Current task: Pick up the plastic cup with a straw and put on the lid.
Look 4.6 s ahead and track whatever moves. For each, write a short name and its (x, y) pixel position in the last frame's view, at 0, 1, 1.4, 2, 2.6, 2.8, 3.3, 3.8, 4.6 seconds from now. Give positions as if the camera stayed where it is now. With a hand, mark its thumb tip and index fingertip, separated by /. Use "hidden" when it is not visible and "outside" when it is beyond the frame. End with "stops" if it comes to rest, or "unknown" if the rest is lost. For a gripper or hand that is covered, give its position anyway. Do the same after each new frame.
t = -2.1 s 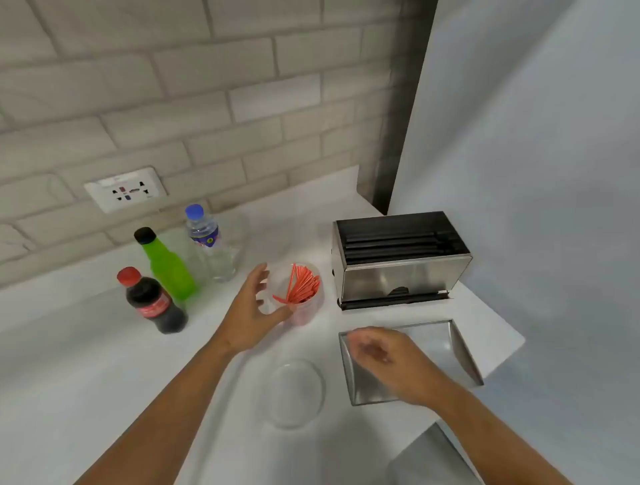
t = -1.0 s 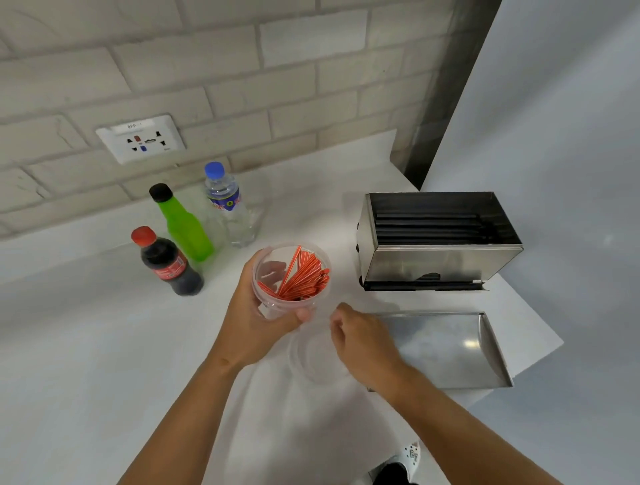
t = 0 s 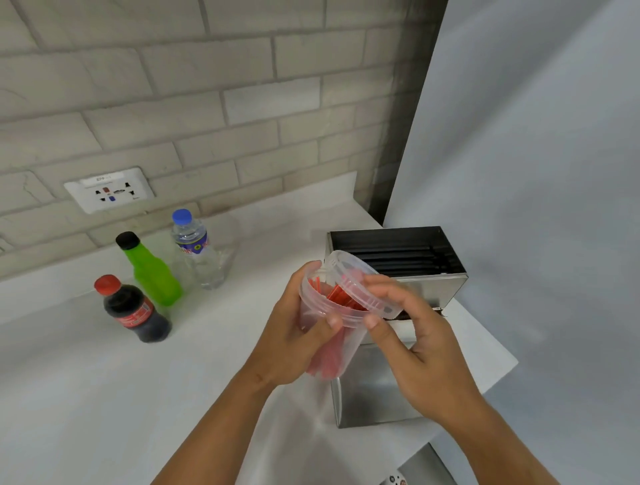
clear plastic cup of red straws: (333, 325) (412, 269) (420, 267) (431, 292) (411, 299) (418, 309) (398, 310) (396, 292) (388, 284)
clear round plastic lid: (362, 284) (500, 210) (470, 215) (457, 241) (450, 263) (473, 284) (443, 290) (452, 275) (433, 261)
left hand: (345, 303)/(330, 263) (429, 289)/(377, 203) (444, 242)/(391, 180) (412, 230)/(418, 215) (395, 271)/(399, 280) (409, 285)/(402, 275) (378, 266)/(392, 285) (363, 264)/(369, 259) (361, 262)/(364, 257)
right hand: (368, 314)/(364, 284) (535, 229)/(501, 209) (467, 250)/(463, 219) (452, 259)/(440, 232) (444, 288)/(438, 264) (466, 281)/(436, 232) (422, 288)/(407, 243) (424, 280)/(425, 234) (404, 250)/(405, 217)

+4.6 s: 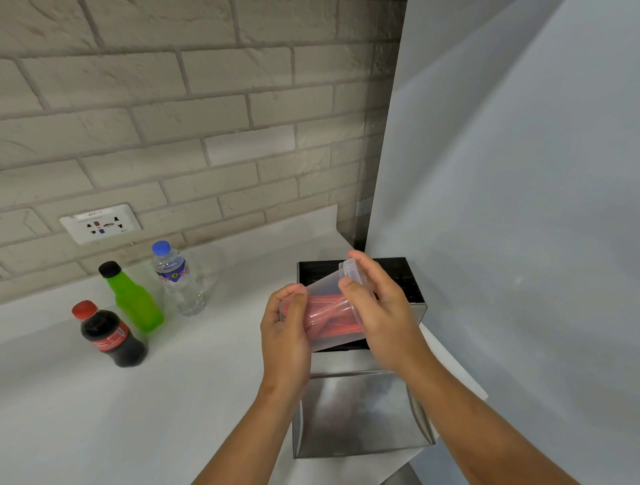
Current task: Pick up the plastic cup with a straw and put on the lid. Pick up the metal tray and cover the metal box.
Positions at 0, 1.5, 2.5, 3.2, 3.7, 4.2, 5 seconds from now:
clear plastic cup of red straws: (328, 311) (337, 329) (337, 328) (294, 339) (232, 363) (223, 371) (216, 366)
clear round plastic lid: (357, 290) (332, 290) (332, 289) (293, 309) (229, 349) (218, 361) (213, 361)
left hand: (303, 290)/(310, 285) (319, 296)/(297, 262) (312, 287)/(312, 265) (267, 304)/(283, 284) (202, 346)/(217, 331) (198, 358)/(201, 342) (317, 410)/(303, 382)
right hand: (338, 279)/(346, 249) (375, 283)/(345, 270) (358, 281)/(345, 269) (322, 303)/(301, 296) (248, 347)/(246, 324) (245, 356)/(254, 336) (401, 378)/(407, 360)

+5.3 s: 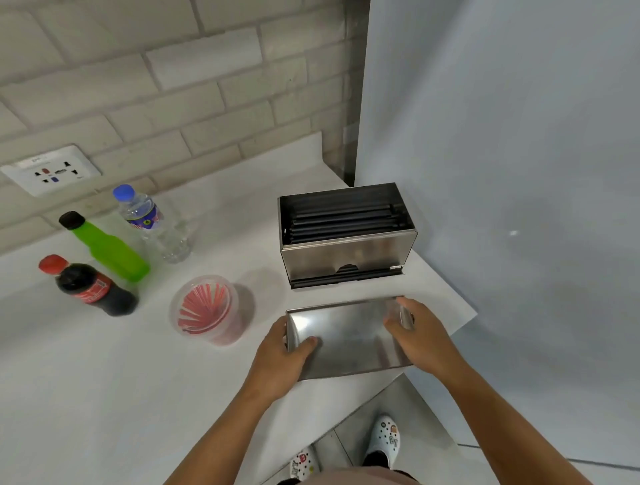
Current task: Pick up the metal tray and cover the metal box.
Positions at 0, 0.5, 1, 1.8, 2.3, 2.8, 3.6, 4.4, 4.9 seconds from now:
steel tray cover: (350, 338) (356, 314) (350, 279) (344, 243) (334, 205) (337, 196) (339, 197) (345, 201) (346, 206)
left hand: (316, 336)/(301, 314) (295, 306)/(292, 273) (294, 276)/(273, 260) (281, 233)/(265, 230) (286, 212)/(270, 197) (293, 199)/(289, 196) (302, 202)/(291, 193) (317, 248)/(290, 199) (311, 250)/(292, 202)
right hand: (385, 318)/(395, 298) (397, 295)/(398, 305) (433, 251)/(404, 269) (414, 229)/(416, 219) (399, 191)/(390, 194) (391, 183)/(392, 182) (389, 187)/(388, 185) (384, 230)/(399, 186) (389, 235)/(401, 192)

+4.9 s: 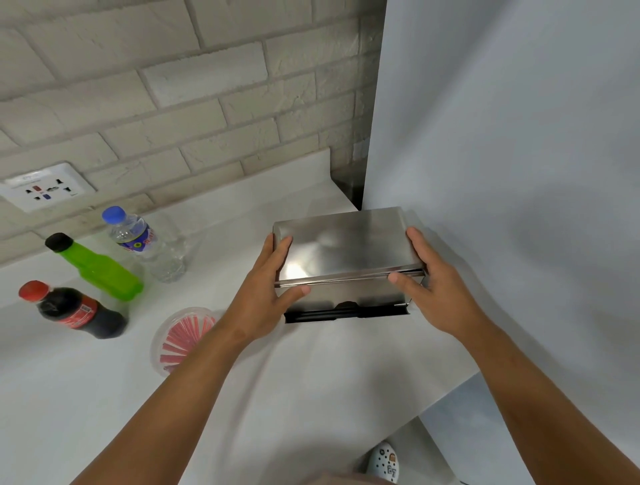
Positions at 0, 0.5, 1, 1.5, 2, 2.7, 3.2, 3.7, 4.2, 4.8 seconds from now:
left hand: (306, 287)/(289, 233) (318, 287)/(310, 246) (367, 276)/(376, 249) (367, 279)/(383, 251) (366, 279)/(384, 250) (373, 248)/(373, 218) (366, 240)/(371, 219) (286, 247)/(275, 228) (277, 250)/(273, 233) (281, 251)/(271, 234)
right hand: (392, 276)/(408, 228) (403, 283)/(411, 241) (413, 280)/(417, 245) (412, 280)/(409, 249) (412, 278)/(412, 250) (404, 248)/(403, 220) (391, 235)/(390, 232) (307, 243)/(305, 232) (294, 238)/(290, 220) (382, 256)/(396, 226)

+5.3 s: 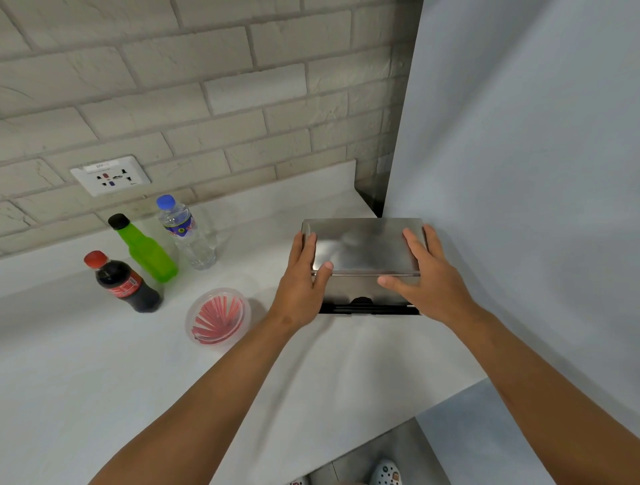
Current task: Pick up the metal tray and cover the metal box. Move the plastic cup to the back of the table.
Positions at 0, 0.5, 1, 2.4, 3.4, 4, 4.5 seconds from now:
clear plastic cup of red straws: (220, 320) (220, 320) (220, 320) (220, 320) (208, 325) (217, 316) (234, 287)
clear round plastic lid: (217, 317) (217, 317) (217, 317) (217, 317) (206, 318) (217, 311) (235, 278)
steel tray cover: (363, 246) (345, 234) (323, 207) (318, 173) (311, 178) stops
steel straw dispenser box: (363, 274) (348, 262) (330, 235) (322, 200) (314, 204) stops
left hand: (328, 263)/(311, 232) (318, 258)/(297, 227) (305, 229)/(284, 205) (289, 200)/(270, 177) (200, 344)/(199, 287) (213, 333)/(210, 292) (226, 296)/(219, 264)
right hand: (381, 277)/(406, 229) (369, 260)/(383, 210) (348, 228)/(359, 184) (342, 193)/(355, 157) (241, 345)/(252, 302) (223, 337)/(242, 306) (239, 298)/(251, 278)

